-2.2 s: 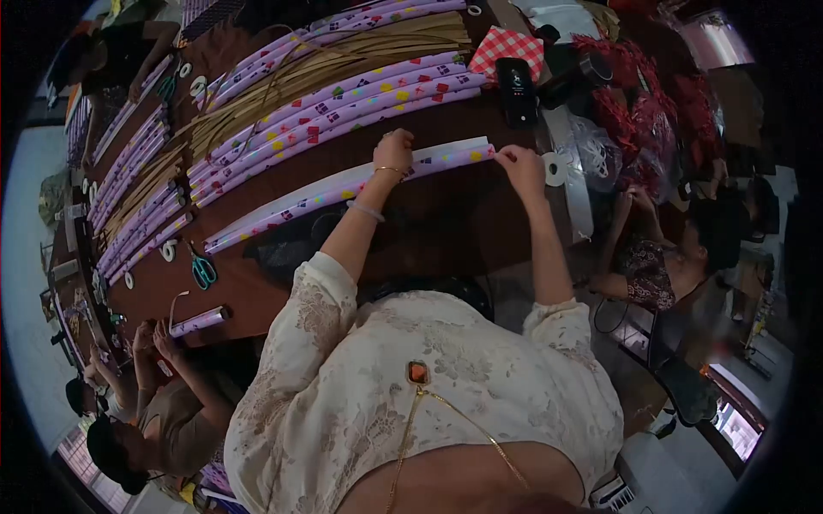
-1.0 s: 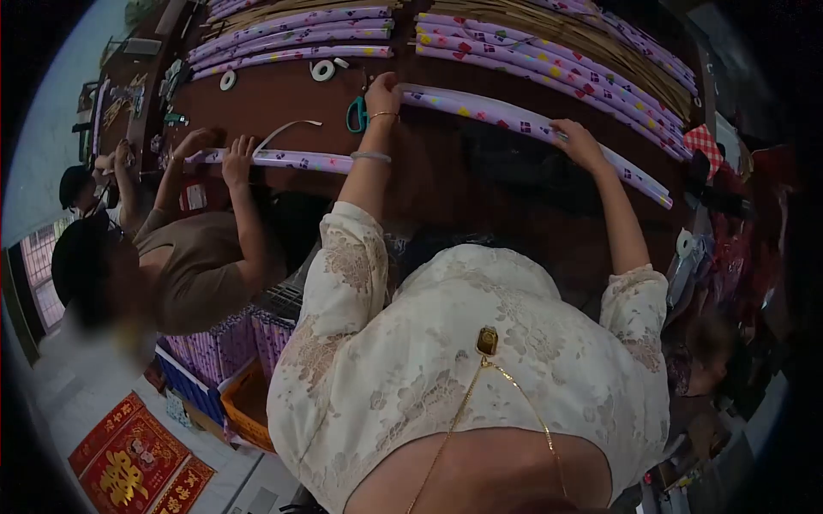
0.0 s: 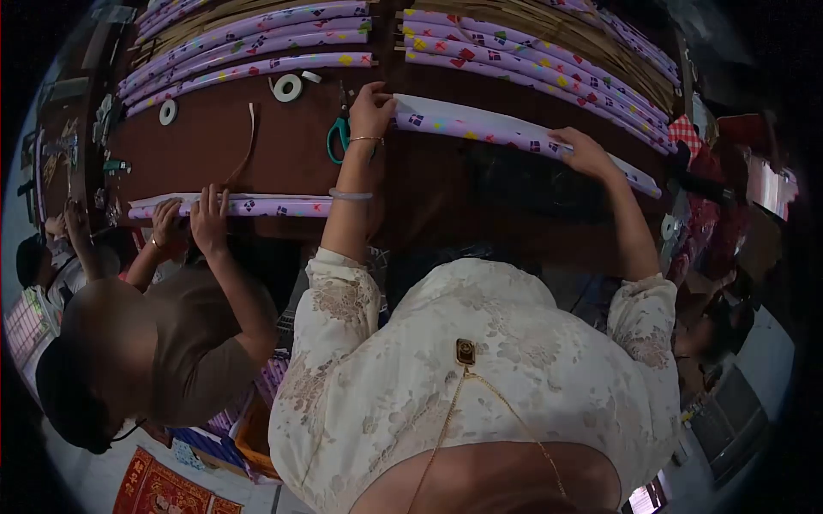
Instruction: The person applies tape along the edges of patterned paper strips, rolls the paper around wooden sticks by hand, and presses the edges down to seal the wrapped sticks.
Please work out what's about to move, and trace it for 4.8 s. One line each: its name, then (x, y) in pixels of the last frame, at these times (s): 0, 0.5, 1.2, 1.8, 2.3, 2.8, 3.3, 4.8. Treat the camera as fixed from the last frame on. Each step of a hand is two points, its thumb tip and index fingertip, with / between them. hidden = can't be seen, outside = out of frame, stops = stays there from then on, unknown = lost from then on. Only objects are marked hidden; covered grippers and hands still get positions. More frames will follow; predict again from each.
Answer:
purple patterned paper roll: (527, 135) (525, 137) (551, 145) (543, 143) (548, 141) (529, 131) (528, 132) (550, 138)
white tape backing strip: hidden hidden hidden (522, 110) (583, 137) (626, 161) (688, 189) hidden
left hand: (394, 102)/(380, 86) (397, 101)/(384, 87) (415, 103)/(404, 88) (409, 104)/(397, 89) (419, 97)/(417, 83) (452, 114)/(456, 107) (439, 119)/(441, 111) (450, 125)/(456, 116)
right hand: (558, 151)/(551, 136) (401, 102)/(406, 98) (422, 101)/(429, 99) (557, 108)/(549, 109) (658, 243)/(659, 246) (554, 142)/(556, 133) (704, 219)/(700, 210) (610, 173)/(614, 157)

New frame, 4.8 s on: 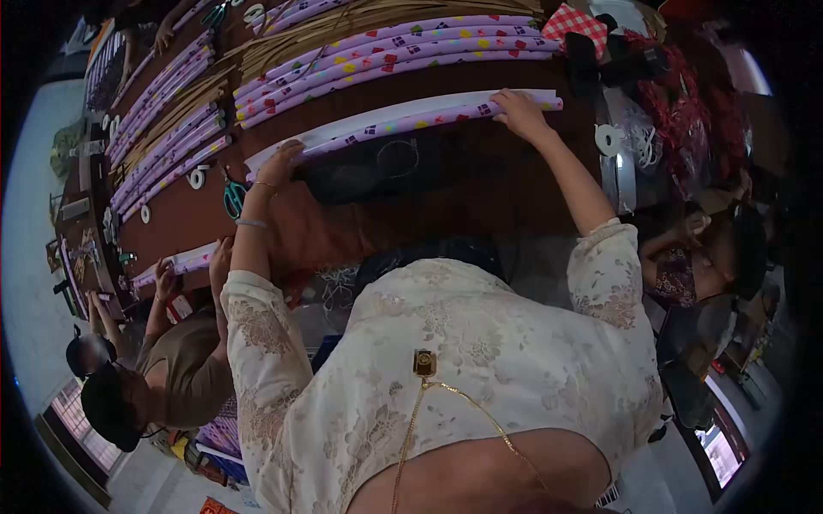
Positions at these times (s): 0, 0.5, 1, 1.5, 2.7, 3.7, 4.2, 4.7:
right hand: (498, 118)/(494, 99) (505, 119)/(502, 101) (506, 118)/(507, 100) (506, 116)/(505, 99) (445, 99)/(428, 91) (436, 94)/(423, 89) (438, 103)/(418, 95) (490, 98)/(473, 86)

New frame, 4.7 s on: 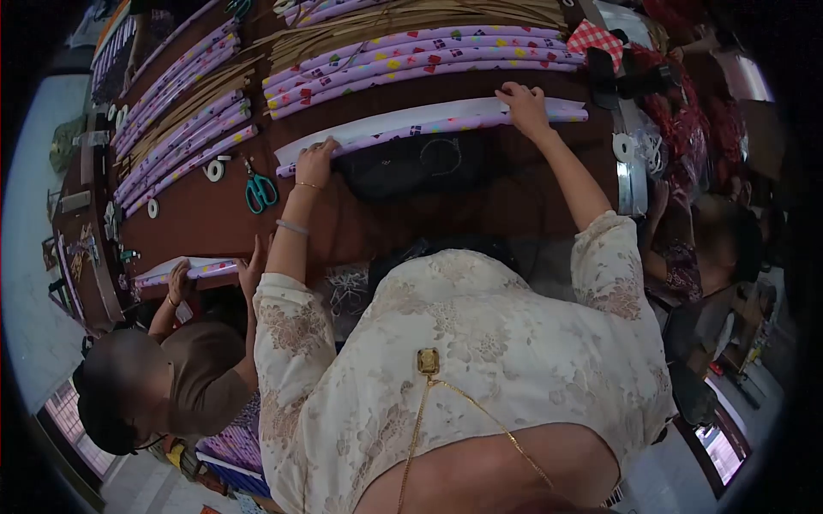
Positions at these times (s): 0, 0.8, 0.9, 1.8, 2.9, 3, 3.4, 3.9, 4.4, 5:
purple patterned paper roll: (428, 122) (428, 121) (428, 120) (434, 119) (419, 122) (419, 122) (412, 128) (417, 123) stops
thin brown wooden strip: hidden hidden hidden (356, 54) (390, 34) (373, 34) outside outside (478, 140) (449, 170)
left hand: (327, 153)/(333, 145) (324, 156)/(335, 143) (324, 157)/(334, 143) (330, 158)/(336, 145) (334, 181)/(328, 171) (343, 186)/(339, 177) (335, 156)/(330, 144) (256, 67)/(188, 62) (381, 191)/(388, 181) (339, 219)/(343, 221)
right hand: (514, 106)/(498, 94) (465, 107)/(457, 97) (482, 102)/(476, 90) (516, 123)/(515, 105) (403, 36)/(399, 31) (384, 36)/(378, 32) outside outside (482, 153)/(461, 133) (499, 151)/(496, 159)

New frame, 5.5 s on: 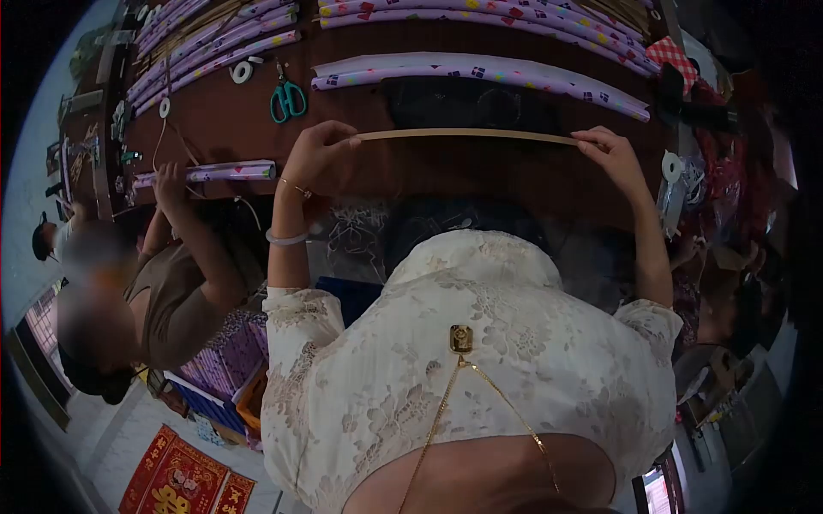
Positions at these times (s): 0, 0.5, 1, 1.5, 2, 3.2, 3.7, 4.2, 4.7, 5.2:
thin brown wooden strip: (486, 132) (474, 112) (470, 61) (468, 63) (471, 65) (472, 67) (477, 67) (485, 69) stops
left hand: (355, 142)/(354, 134) (331, 118)/(324, 114) (314, 69)/(313, 67) (319, 74)/(318, 72) (319, 72)/(305, 69) (321, 71)/(302, 66) stops
right hand: (582, 146)/(575, 136) (584, 135)/(585, 134) (556, 76)/(558, 77) (556, 78)/(558, 77) (555, 80)/(560, 81) (548, 83)/(557, 85) (547, 83)/(555, 83) (551, 85)/(557, 86) (553, 83)/(560, 82) (557, 81)/(562, 82)

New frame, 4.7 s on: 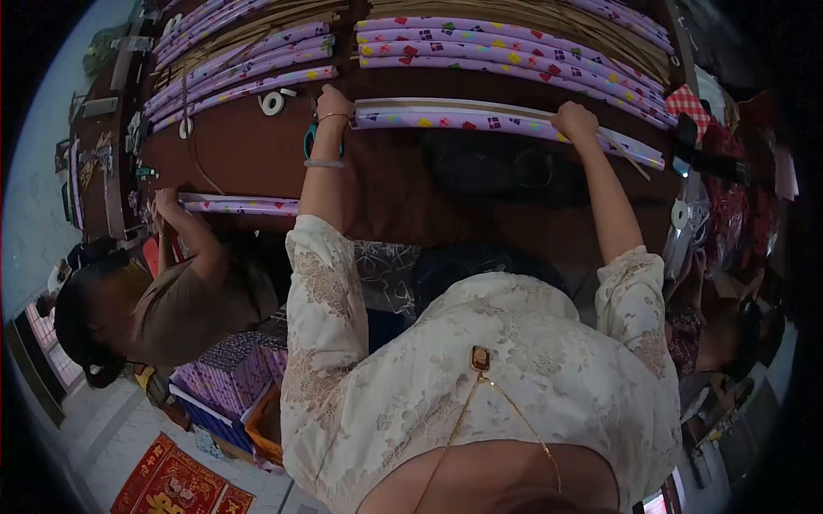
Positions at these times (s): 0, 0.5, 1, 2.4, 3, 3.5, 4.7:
left hand: (354, 104)/(331, 94) (350, 103)/(331, 94) (350, 100)/(330, 93) (347, 97)/(337, 94) (350, 107)/(335, 103) (463, 105)/(460, 102) (352, 102)/(341, 95)

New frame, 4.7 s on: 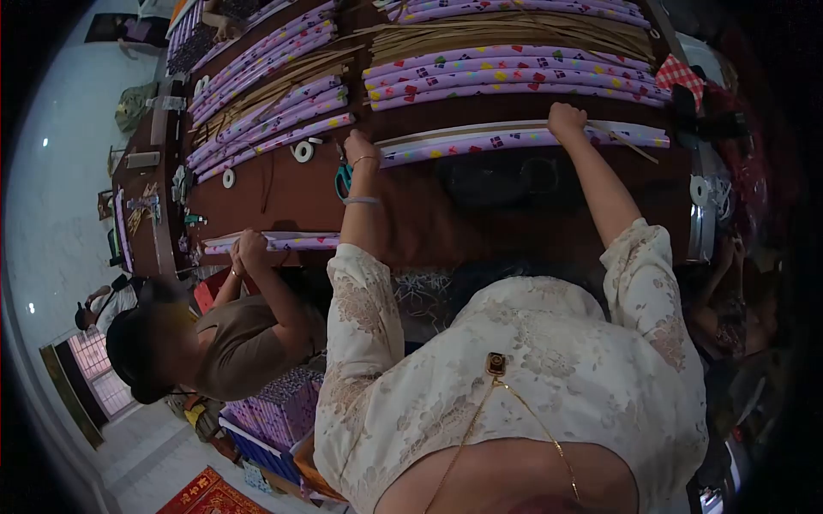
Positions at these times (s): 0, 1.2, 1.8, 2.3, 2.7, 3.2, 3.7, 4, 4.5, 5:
thin brown wooden strip: (512, 126) (510, 135) (508, 136) (515, 135) (518, 136) stops
left hand: (373, 143)/(362, 138) (494, 135)/(484, 127) (487, 140)/(475, 130) (485, 138)/(476, 130) (485, 136)/(477, 130) (487, 139)/(477, 132) stops
right hand: (558, 117)/(557, 118) (546, 138)/(559, 136) (605, 139)/(615, 141) (633, 142)/(638, 142) (640, 145)/(644, 145) (641, 143)/(646, 146) (641, 144)/(646, 144) (643, 142)/(648, 145) (646, 144)/(651, 145) (650, 145)/(659, 146)

